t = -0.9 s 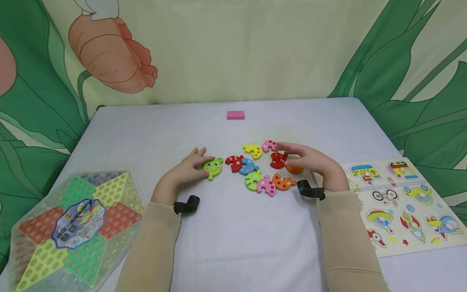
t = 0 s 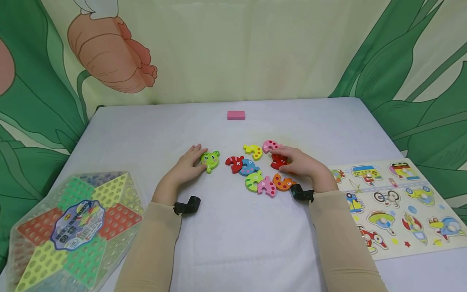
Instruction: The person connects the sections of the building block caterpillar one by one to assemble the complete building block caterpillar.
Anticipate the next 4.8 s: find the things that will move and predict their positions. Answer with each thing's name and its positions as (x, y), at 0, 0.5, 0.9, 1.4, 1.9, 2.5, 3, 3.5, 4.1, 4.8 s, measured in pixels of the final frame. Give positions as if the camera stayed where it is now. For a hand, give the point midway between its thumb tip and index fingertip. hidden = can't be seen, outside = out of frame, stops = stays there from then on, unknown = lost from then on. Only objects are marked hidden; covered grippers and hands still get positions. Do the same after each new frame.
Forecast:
red number 2 block: (279, 161) (278, 151) (258, 146) (241, 145) (239, 146) (213, 168) stops
right hand: (277, 160) (277, 153) (254, 145) (244, 142) (241, 144) (217, 166) (216, 169) (215, 169) (216, 173) (219, 168)

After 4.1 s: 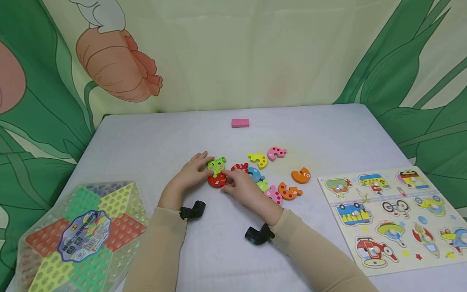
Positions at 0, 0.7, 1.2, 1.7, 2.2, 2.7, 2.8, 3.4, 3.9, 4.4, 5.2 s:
orange block with red dots: (290, 191) (290, 191) (290, 191) (290, 191) (287, 190) (287, 190) (287, 187) (248, 182) (225, 186) stops
right hand: (221, 181) (224, 177) (275, 170) (286, 188) (286, 192) (288, 192) (287, 188) (250, 184) (228, 184) stops

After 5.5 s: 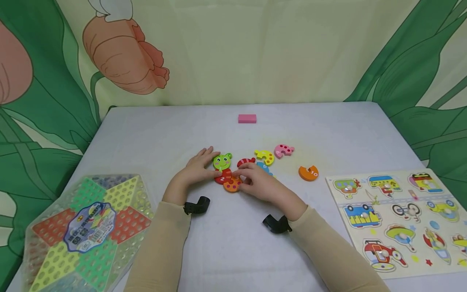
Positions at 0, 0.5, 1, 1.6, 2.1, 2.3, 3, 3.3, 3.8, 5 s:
pink dotted block: (279, 195) (279, 195) (279, 195) (279, 195) (279, 197) (279, 196) (278, 197) (277, 187) (244, 171) (241, 171)
right hand: (238, 181) (276, 149) (280, 159) (285, 187) (286, 195) (284, 197) (280, 200) (278, 190) (245, 173) (243, 171)

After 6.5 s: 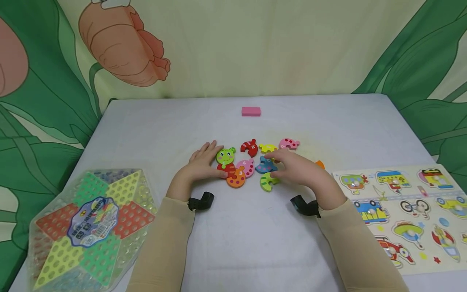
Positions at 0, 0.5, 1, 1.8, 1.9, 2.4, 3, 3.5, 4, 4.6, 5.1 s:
green striped block: (268, 182) (269, 181) (266, 185) (265, 182) (265, 180) (262, 174) (260, 161) (255, 153) (253, 156) (253, 157) (254, 160)
blue dotted block: (265, 166) (265, 166) (265, 166) (263, 163) (262, 162) (261, 151) (258, 143) stops
yellow dotted block: (269, 148) (269, 148) (269, 148) (269, 148) (269, 148) (272, 146) (273, 136) stops
red striped block: (250, 147) (250, 147) (250, 147) (250, 147) (250, 147) (247, 144) (243, 140) stops
right hand: (269, 166) (272, 179) (270, 185) (266, 186) (265, 185) (263, 177) (261, 163) (256, 154) (254, 156) (254, 157) (255, 161)

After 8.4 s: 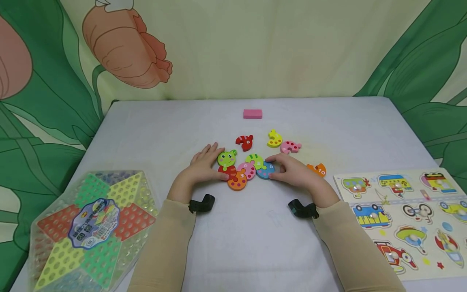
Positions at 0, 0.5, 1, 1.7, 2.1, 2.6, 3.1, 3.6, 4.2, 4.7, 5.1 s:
yellow dotted block: (274, 139) (274, 139) (274, 139) (274, 137) (274, 139) (278, 168) (277, 176) (277, 177) stops
right hand: (269, 169) (281, 145) (276, 144) (276, 143) (276, 146) (278, 168) (277, 178) (280, 177) (280, 178) (270, 155) (251, 145)

